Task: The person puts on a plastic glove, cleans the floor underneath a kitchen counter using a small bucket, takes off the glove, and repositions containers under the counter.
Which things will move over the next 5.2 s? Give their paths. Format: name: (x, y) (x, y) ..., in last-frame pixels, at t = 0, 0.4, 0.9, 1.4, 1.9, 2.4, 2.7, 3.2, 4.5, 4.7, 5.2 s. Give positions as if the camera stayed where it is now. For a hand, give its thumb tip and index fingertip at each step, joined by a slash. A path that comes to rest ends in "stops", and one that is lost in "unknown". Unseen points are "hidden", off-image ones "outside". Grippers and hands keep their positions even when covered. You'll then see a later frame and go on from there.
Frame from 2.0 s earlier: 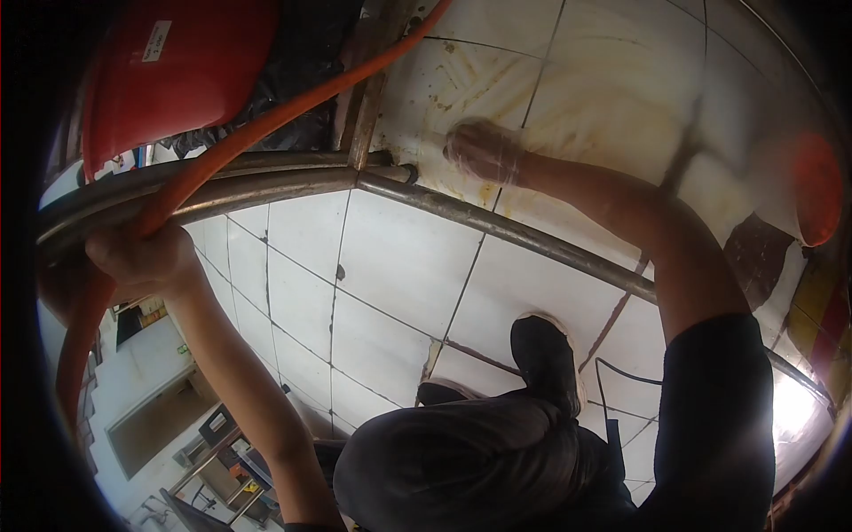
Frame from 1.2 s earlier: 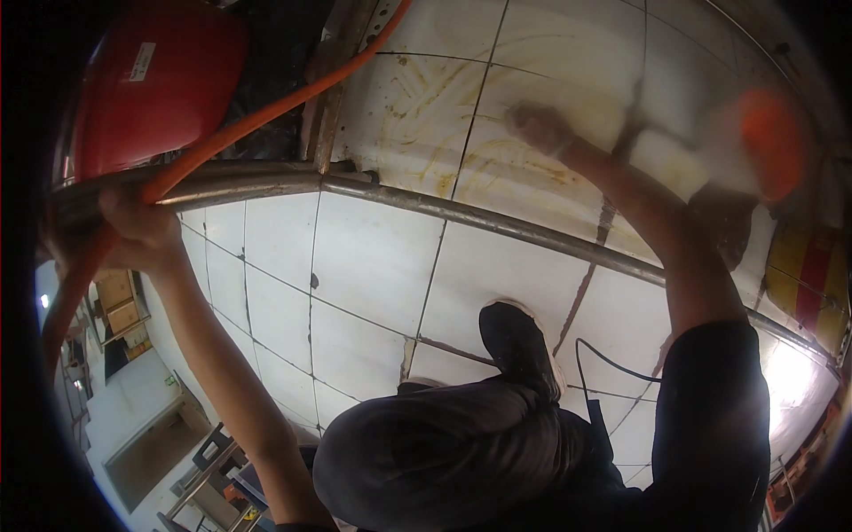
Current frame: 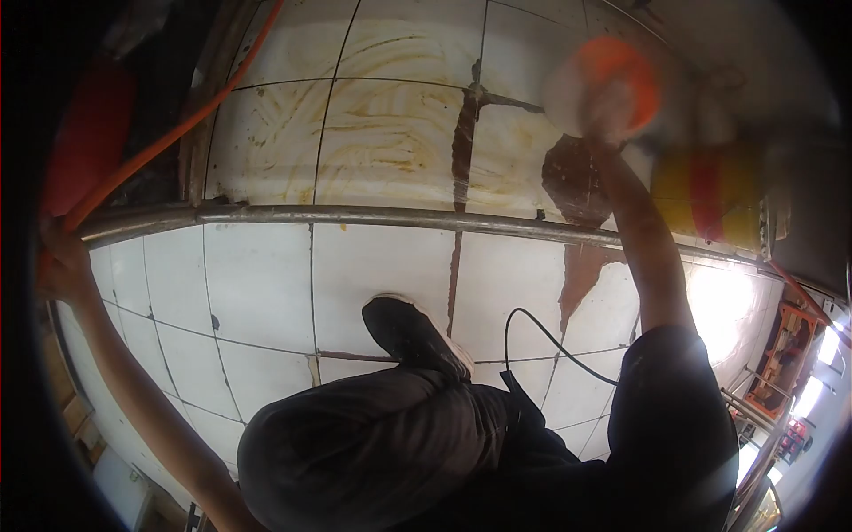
orange hose: (153, 149) (154, 148) (152, 152) (149, 155) (149, 155) (148, 156) (151, 151) (150, 154) (134, 298) (169, 322) outside
right hand: (589, 82)/(607, 70) (580, 97)/(591, 75) (589, 116)/(597, 93) (620, 128)/(629, 99) (611, 137)/(615, 126) (605, 148)/(611, 139) (614, 123)/(618, 117) (593, 137)/(596, 138) (366, 53)/(386, 68) (396, 29)/(414, 47) (528, 33)/(525, 18)

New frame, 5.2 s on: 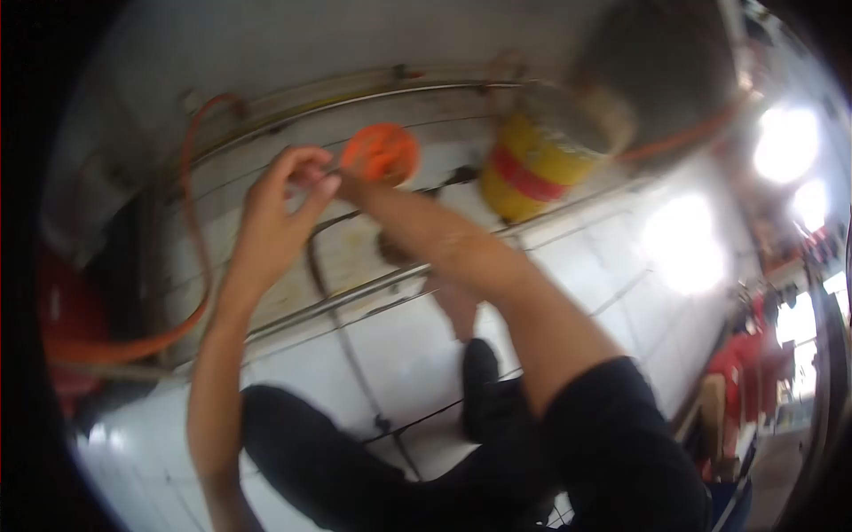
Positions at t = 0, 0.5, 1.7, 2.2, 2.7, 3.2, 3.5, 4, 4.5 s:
left hand: (328, 186)/(318, 166) (363, 229)/(343, 156) (378, 237)/(342, 153) (392, 245)/(356, 153) (360, 245)/(316, 158) (377, 246)/(330, 158) (379, 244)/(332, 150) (384, 251)/(332, 150) (373, 260)/(335, 161)
right hand: (279, 180)/(279, 171) (298, 193)/(299, 181) (303, 182)/(299, 169) (303, 174)/(299, 163) (298, 186)/(293, 176) (302, 188)/(305, 171) stops

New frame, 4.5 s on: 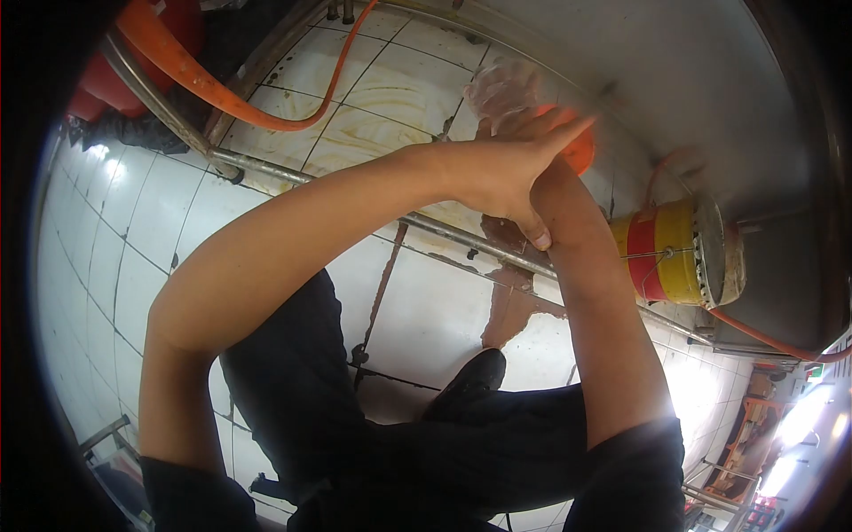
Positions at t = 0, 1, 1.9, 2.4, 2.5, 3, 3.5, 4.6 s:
left hand: (533, 233)/(583, 118) (533, 234)/(601, 124) (576, 128)/(555, 79) (593, 142)/(590, 132) (598, 148)/(594, 142) (582, 113)/(577, 113) (517, 159)/(540, 146) (503, 159)/(520, 157)
right hand: (475, 100)/(494, 92) (490, 66)/(477, 56) (419, 142)/(419, 126) (456, 172)/(447, 160) (456, 178)/(453, 170) (516, 198)/(520, 188) (546, 227)/(553, 229) (550, 236)/(555, 234)

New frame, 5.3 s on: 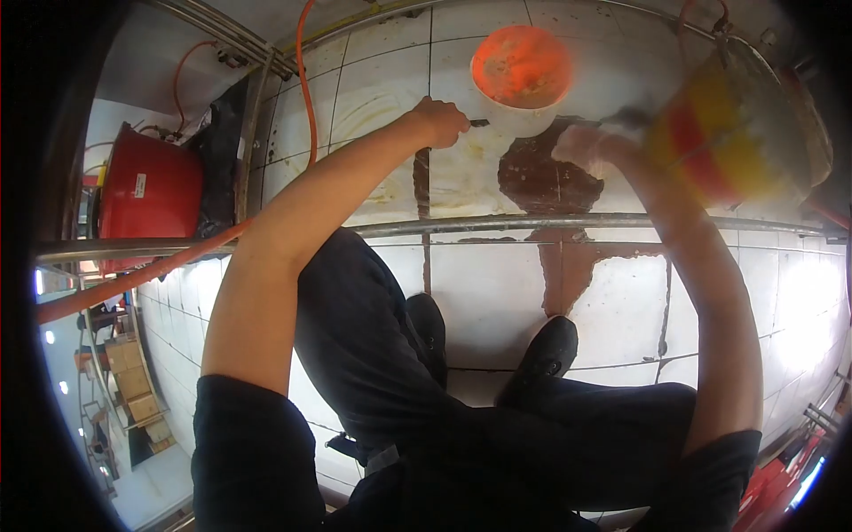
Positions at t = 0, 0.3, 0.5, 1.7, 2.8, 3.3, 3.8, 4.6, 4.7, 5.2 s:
left hand: (453, 135)/(462, 131) (475, 133)/(480, 131) (503, 123)/(503, 122) (465, 155)/(474, 153) (484, 219)/(487, 216) (494, 222)/(511, 228) (472, 232)/(529, 180) (560, 229)/(600, 169) (573, 232)/(609, 169) (618, 226)/(611, 163)
right hand: (575, 164)/(571, 161) (559, 119)/(558, 133) (557, 99)/(548, 113) (590, 132)/(587, 132) (568, 130)/(570, 128) (568, 130)/(567, 129) (570, 126)/(569, 124) (581, 119)/(574, 120) (580, 120)/(582, 117) (606, 121)/(605, 114)

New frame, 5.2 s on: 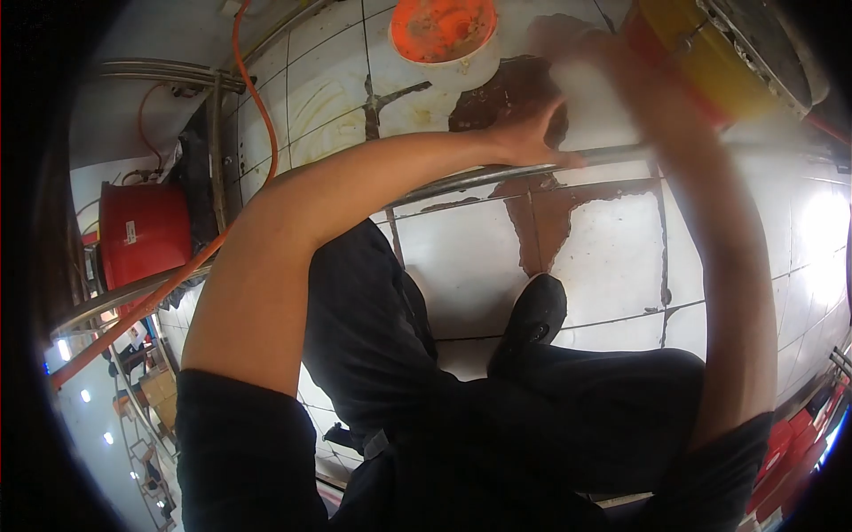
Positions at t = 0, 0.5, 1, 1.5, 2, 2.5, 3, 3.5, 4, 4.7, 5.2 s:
left hand: (575, 167)/(558, 97) (498, 87)/(468, 140) (431, 44)/(441, 89) (425, 59)/(439, 90) (391, 86)/(364, 55) (374, 104)/(404, 60) (376, 123)/(389, 74) (384, 102)/(394, 51) (362, 111)/(379, 70) (386, 109)/(417, 72) (402, 130)/(432, 102)
right hand: (543, 51)/(543, 45) (546, 36)/(549, 37) (544, 55)/(547, 55) (544, 52)/(550, 51) (540, 51)/(548, 51) (534, 54)/(544, 54) (526, 52)/(536, 52) (534, 58)/(543, 58) (529, 64)/(538, 61) (533, 75)/(542, 74) (528, 80)/(536, 79)

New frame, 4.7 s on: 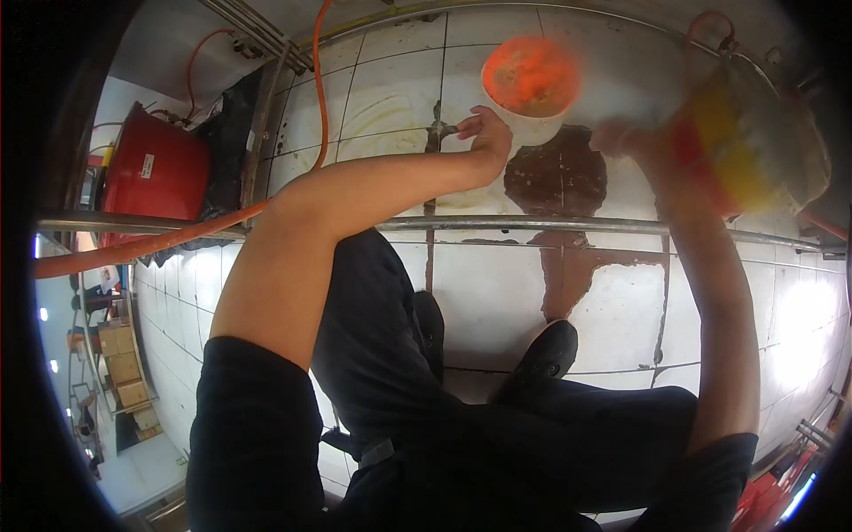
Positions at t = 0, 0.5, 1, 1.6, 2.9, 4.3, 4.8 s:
left hand: (471, 139)/(504, 115) (472, 162)/(502, 146) (482, 169)/(486, 156) (493, 177)/(496, 173) (552, 100)/(523, 107) (513, 10)/(526, 60) (552, 68)/(530, 70)
right hand: (601, 148)/(605, 149) (600, 152)/(603, 152) (586, 145)/(597, 150) (635, 119)/(620, 103) (538, 102)/(560, 59) (510, 80)/(511, 70) (513, 139)/(509, 108)

